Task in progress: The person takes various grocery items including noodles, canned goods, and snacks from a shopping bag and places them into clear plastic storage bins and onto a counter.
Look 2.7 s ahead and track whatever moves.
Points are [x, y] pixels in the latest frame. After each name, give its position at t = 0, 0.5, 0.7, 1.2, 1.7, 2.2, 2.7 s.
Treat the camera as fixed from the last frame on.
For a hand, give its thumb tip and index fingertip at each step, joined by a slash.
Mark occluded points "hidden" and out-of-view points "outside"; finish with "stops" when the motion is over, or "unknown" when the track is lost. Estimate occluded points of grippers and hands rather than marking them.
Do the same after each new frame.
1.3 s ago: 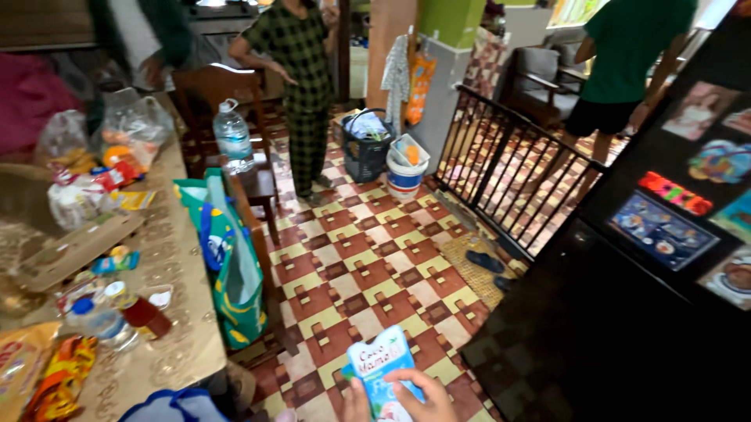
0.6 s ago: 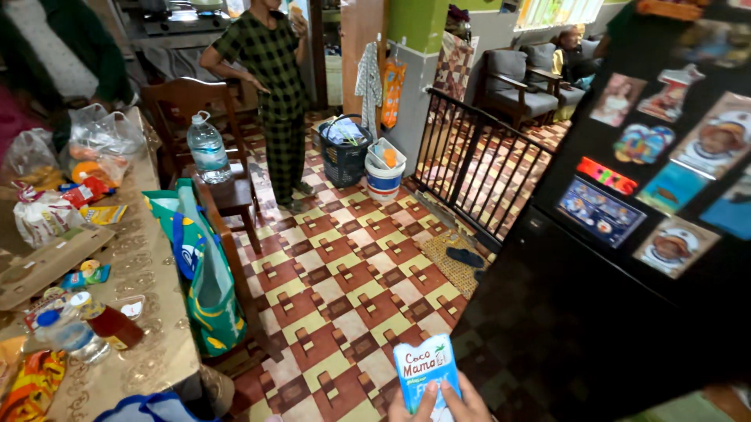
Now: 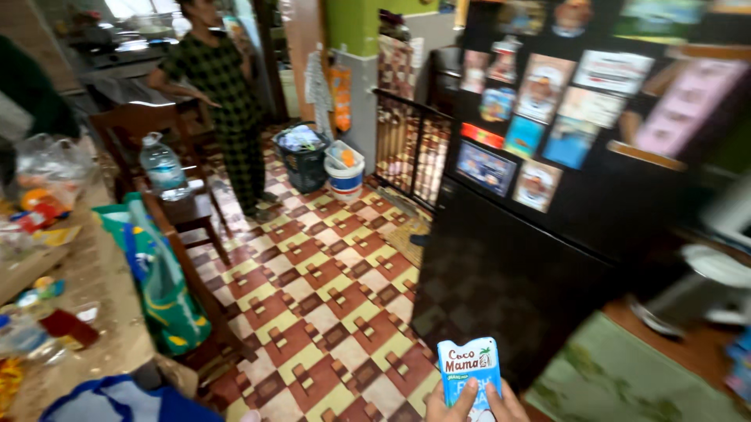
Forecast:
blue and white Coco Mama pouch with stacked packets: [472, 388] outside outside outside outside hidden hidden
left hand: [472, 384]/[471, 373] outside outside outside unknown
right hand: [488, 381]/[479, 365] outside outside outside unknown

